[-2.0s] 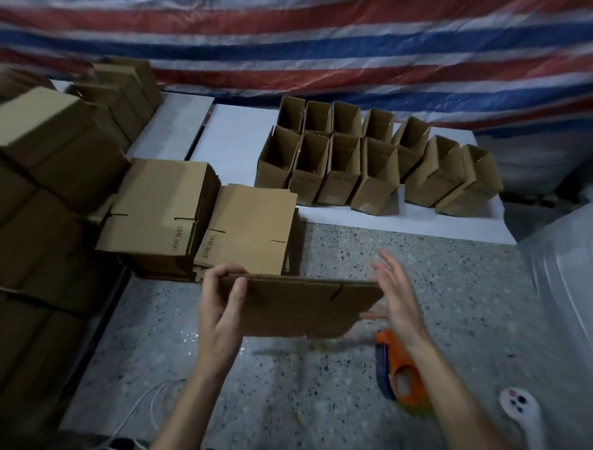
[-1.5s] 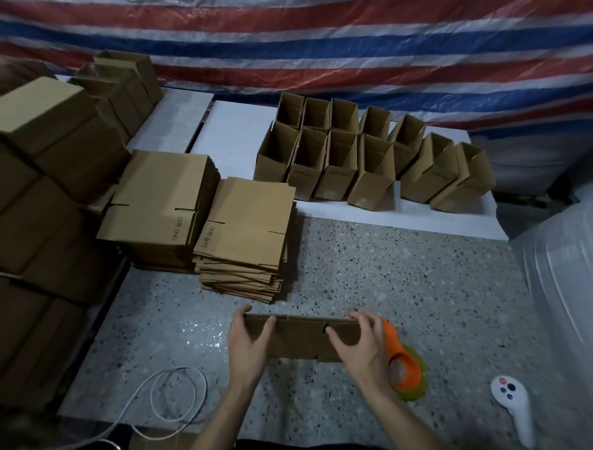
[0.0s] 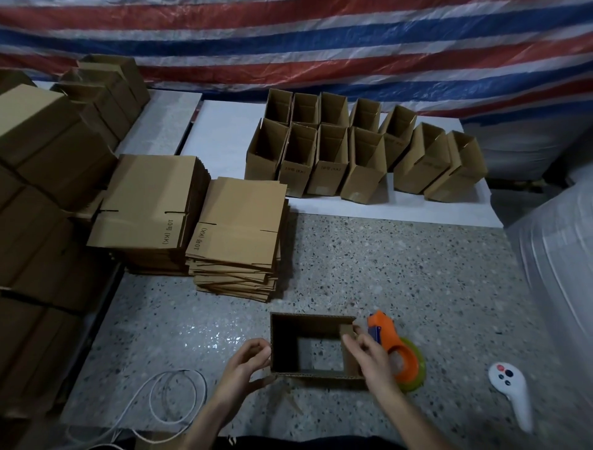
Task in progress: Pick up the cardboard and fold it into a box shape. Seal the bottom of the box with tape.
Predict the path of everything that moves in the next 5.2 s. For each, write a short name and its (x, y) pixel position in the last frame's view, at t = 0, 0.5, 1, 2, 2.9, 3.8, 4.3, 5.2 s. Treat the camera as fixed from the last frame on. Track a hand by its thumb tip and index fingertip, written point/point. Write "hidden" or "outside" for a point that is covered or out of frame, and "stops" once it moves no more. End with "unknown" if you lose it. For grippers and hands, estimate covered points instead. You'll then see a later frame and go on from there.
small brown cardboard box: (315, 348) (317, 348) (317, 349) (319, 346) (320, 353) (322, 315) (323, 313) (324, 332)
orange and blue tape dispenser: (397, 353) (397, 353) (397, 353) (397, 353) (397, 353) (397, 353) (392, 341) (315, 305)
left hand: (273, 352)/(271, 351) (282, 354)/(269, 351) (293, 358)/(270, 343) (294, 364)/(281, 360) (297, 360)/(287, 313) (308, 336)/(289, 297) (310, 335)/(295, 298) (294, 323)/(304, 316)
right hand: (343, 340)/(346, 348) (336, 337)/(357, 347) (348, 376)/(345, 346) (343, 354)/(343, 347) (338, 352)/(346, 311) (347, 321)/(351, 307) (373, 350)/(377, 327) (317, 292)/(337, 300)

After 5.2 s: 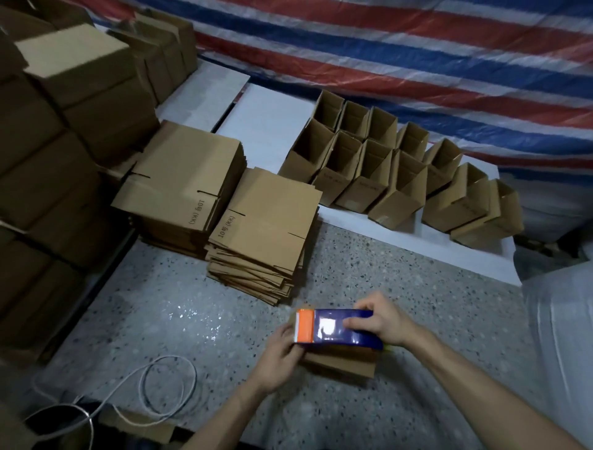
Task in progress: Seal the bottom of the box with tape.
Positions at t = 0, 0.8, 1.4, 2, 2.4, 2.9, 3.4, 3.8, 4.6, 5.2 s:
small brown cardboard box: (338, 357) (331, 353) (330, 354) (330, 354) (337, 357) (342, 344) (336, 344) (340, 342) (338, 347) (356, 297)
orange and blue tape dispenser: (338, 328) (337, 323) (365, 339) (356, 336) (358, 340) (438, 352) (436, 363) (392, 353) (382, 372) (382, 372)
left hand: (306, 339)/(316, 333) (302, 328)/(310, 320) (284, 335)/(292, 332) (290, 344)/(280, 358) (310, 336)/(294, 340) (309, 338)/(294, 341) (304, 337)/(289, 335) (306, 338)/(296, 338) (315, 332)/(296, 342) (345, 314)/(313, 277)
right hand: (344, 316)/(361, 329) (334, 309)/(348, 323) (363, 322)/(374, 340) (348, 320)/(364, 331) (357, 328)/(378, 338) (444, 343)/(466, 355) (412, 340)/(431, 346) (378, 361)/(389, 358) (377, 325)/(377, 342) (376, 315)/(390, 285)

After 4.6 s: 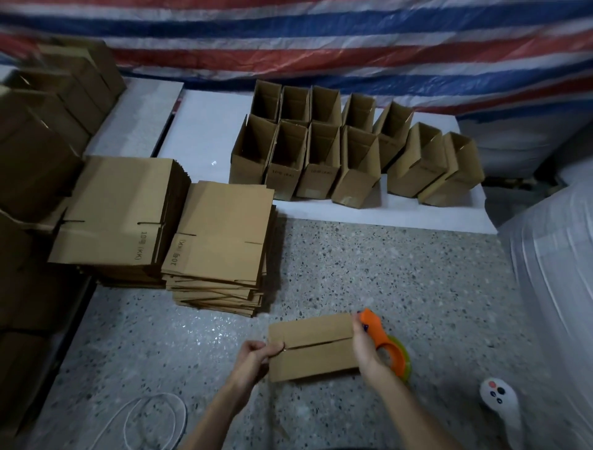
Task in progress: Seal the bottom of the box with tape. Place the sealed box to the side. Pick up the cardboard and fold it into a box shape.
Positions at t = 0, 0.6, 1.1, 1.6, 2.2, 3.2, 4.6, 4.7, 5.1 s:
small brown cardboard box: (313, 346) (317, 295) (354, 251) (397, 224) (397, 203) (384, 163) stops
small brown cardboard box: (221, 232) (221, 232) (221, 232) (221, 232) (221, 232) (221, 232) (220, 239) (221, 258) (283, 332)
left hand: (286, 337)/(274, 349) (310, 314)/(277, 280) (349, 275)/(343, 265) (392, 245)/(386, 237) (393, 217)/(387, 211) (300, 288)/(300, 279) (240, 278)/(245, 255) (219, 284)/(224, 264) (223, 324)/(219, 312)
right hand: (354, 312)/(361, 327) (350, 303)/(357, 269) (365, 277)/(381, 266) (414, 243)/(425, 233) (413, 215)/(421, 206) (396, 181)/(412, 176) (353, 318)/(349, 314) (349, 309)/(348, 299) (325, 318)/(353, 285)

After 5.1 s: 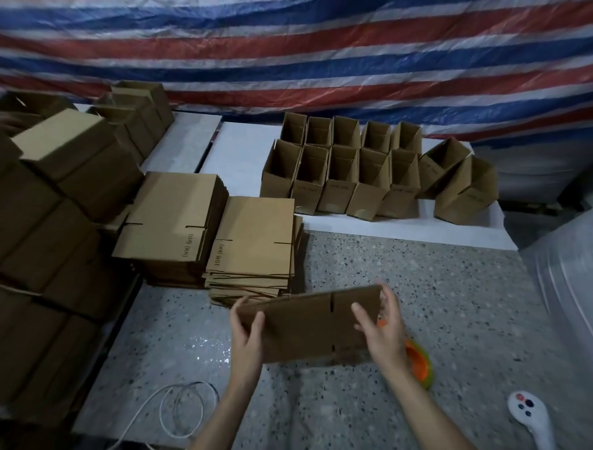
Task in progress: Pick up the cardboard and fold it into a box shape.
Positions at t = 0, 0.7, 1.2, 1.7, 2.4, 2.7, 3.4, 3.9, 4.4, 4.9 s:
small brown cardboard box: (310, 325) (324, 348) (318, 339) (323, 351) (322, 357) (325, 358) (330, 357) (331, 356) (331, 349) (334, 355)
left hand: (260, 311)/(256, 301) (279, 325)/(281, 331) (274, 323)/(278, 328) (278, 341)/(273, 360) (279, 355)/(283, 362) (284, 358)/(287, 355) (307, 363)/(286, 356) (302, 349)/(291, 344) (315, 369)/(291, 333) (317, 362)/(294, 349)
right hand: (350, 308)/(375, 280) (348, 340)/(384, 321) (345, 374)/(363, 315) (372, 343)/(366, 323) (345, 346)/(353, 330) (341, 346)/(359, 323) (361, 354)/(359, 352) (355, 385)/(352, 353) (352, 368)/(349, 355) (351, 368)/(376, 324)

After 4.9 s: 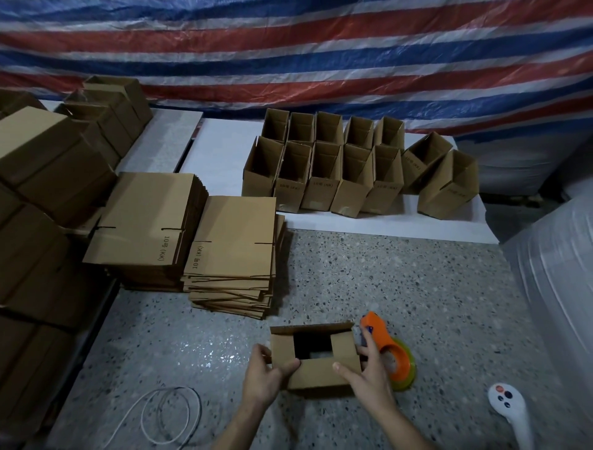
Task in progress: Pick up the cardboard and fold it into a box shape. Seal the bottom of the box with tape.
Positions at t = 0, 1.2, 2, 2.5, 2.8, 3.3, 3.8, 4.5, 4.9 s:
small brown cardboard box: (315, 356) (315, 360) (317, 359) (315, 358) (316, 359) (312, 375) stops
orange and blue tape dispenser: (389, 351) (389, 351) (384, 345) (378, 323) (352, 322) (312, 349) (305, 351) (311, 352) (312, 354)
left hand: (298, 364)/(275, 351) (295, 370)/(288, 338) (312, 381)/(306, 345) (309, 388)/(296, 358) (312, 385)/(301, 342) (282, 358)/(298, 346) (285, 359)/(294, 362) (268, 367)/(276, 371) (273, 360)/(279, 373)
right hand: (332, 368)/(357, 323) (332, 373)/(341, 347) (363, 361)/(381, 360) (383, 336)/(388, 338) (359, 318)/(378, 340) (319, 341)/(342, 352) (311, 342)/(331, 351) (316, 349)/(326, 351) (307, 351)/(330, 351)

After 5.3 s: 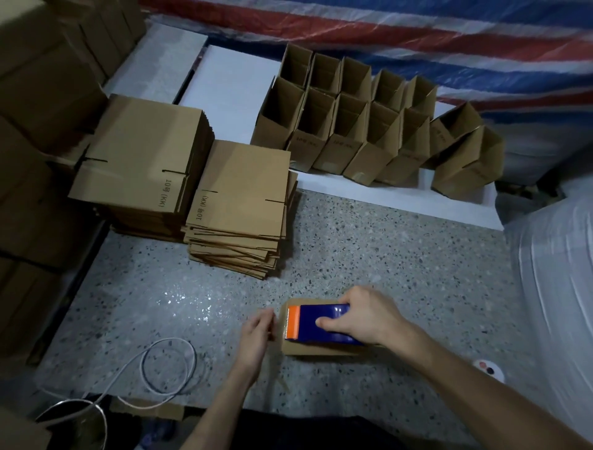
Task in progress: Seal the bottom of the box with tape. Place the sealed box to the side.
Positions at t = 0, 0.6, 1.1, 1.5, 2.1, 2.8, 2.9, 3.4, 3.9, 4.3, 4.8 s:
small brown cardboard box: (322, 345) (329, 346) (332, 345) (335, 329) (339, 327) (341, 325) (341, 324) (336, 327) stops
orange and blue tape dispenser: (326, 324) (333, 323) (340, 321) (402, 325) (402, 326) (454, 331) (441, 329) (396, 326) (391, 327) (387, 347) (396, 351)
left hand: (273, 309)/(280, 325) (295, 362)/(284, 330) (304, 356)/(291, 319) (306, 360)/(288, 330) (333, 362)/(323, 303) (334, 362)/(326, 302) (333, 361)/(323, 300) (321, 362)/(321, 298) (321, 360)/(324, 294) (322, 360)/(323, 292) (330, 320)/(298, 278)
right hand: (314, 318)/(336, 313) (317, 315)/(339, 316) (324, 313)/(353, 320) (390, 317)/(420, 327) (389, 321)/(411, 327) (439, 327)/(465, 337) (419, 323)/(446, 332) (382, 318)/(406, 323) (378, 329)/(388, 336) (362, 371)/(387, 348) (356, 309)/(359, 306)

